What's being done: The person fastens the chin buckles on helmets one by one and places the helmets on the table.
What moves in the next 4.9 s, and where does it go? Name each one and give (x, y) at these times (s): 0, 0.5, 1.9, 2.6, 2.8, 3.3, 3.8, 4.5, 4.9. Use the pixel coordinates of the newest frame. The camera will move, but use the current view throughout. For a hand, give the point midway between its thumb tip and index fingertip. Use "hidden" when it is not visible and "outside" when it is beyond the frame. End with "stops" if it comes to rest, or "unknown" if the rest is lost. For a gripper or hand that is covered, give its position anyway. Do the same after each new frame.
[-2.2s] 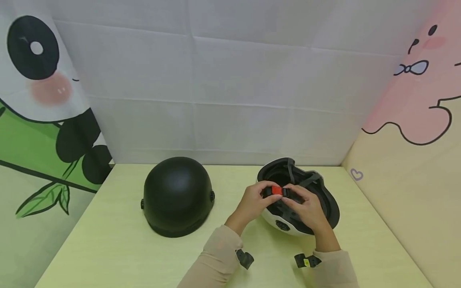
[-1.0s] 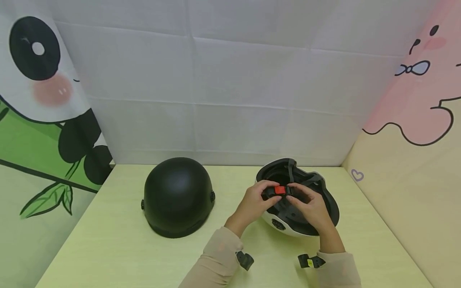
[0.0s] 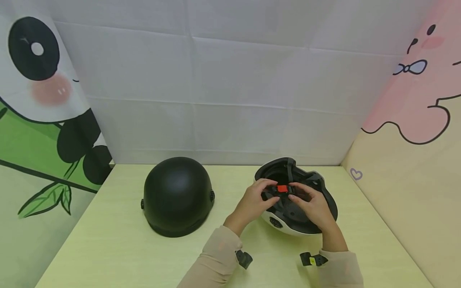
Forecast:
left hand: (272, 190) (268, 191) (259, 195) (251, 192) stops
right hand: (282, 190) (282, 191) (271, 197) (263, 205) (260, 208) (259, 209) (259, 209) (262, 205) (266, 202)

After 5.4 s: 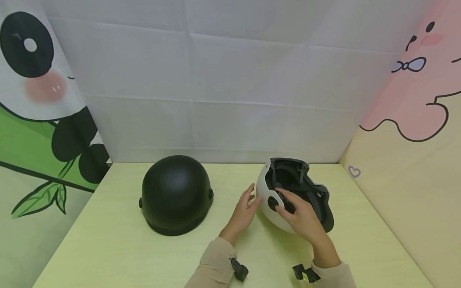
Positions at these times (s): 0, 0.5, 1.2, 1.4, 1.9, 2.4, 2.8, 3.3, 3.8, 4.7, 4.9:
white helmet: (294, 196) (294, 195) (294, 196) (294, 195) (289, 194) (286, 194) (283, 194) (281, 196) (280, 198) stops
left hand: (251, 189) (252, 191) (254, 190) (253, 190) (253, 186) (252, 184) (252, 182) (252, 179) (252, 177) (247, 179) (246, 181)
right hand: (269, 198) (272, 197) (275, 195) (275, 195) (277, 192) (279, 190) (280, 188) (281, 187) (284, 186) stops

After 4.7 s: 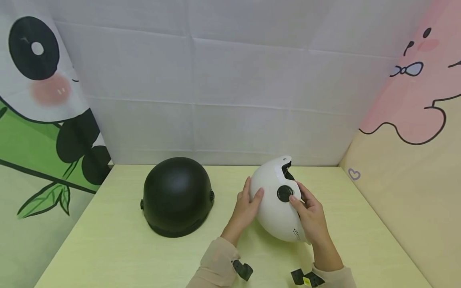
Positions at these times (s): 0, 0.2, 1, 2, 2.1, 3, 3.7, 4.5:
white helmet: (279, 200) (278, 200) (277, 200) (279, 199) (279, 199) (281, 198) (284, 196) (287, 195)
left hand: (248, 181) (247, 183) (243, 191) (246, 192) (247, 192) (249, 188) (254, 180) (259, 176)
right hand: (285, 187) (285, 188) (285, 187) (273, 190) (272, 192) (277, 189) (288, 182) (296, 180)

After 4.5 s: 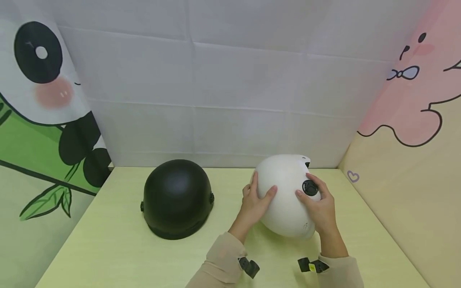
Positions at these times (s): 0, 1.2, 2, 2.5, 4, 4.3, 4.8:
white helmet: (287, 196) (288, 197) (288, 198) (288, 198) (294, 198) stops
left hand: (259, 178) (263, 179) (251, 186) (252, 186) (264, 190) (267, 189) (272, 193)
right hand: (295, 182) (304, 181) (304, 181) (302, 182) (304, 175) (307, 177) (314, 181)

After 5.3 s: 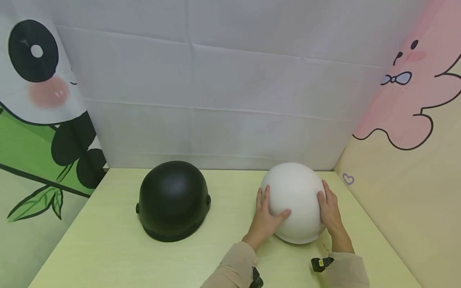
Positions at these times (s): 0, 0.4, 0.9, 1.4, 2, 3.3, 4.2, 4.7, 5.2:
left hand: (272, 196) (274, 199) (277, 199) stops
right hand: (314, 185) (316, 187) (314, 189) (315, 191) (315, 191) (306, 188) (288, 186) (278, 189) (267, 192)

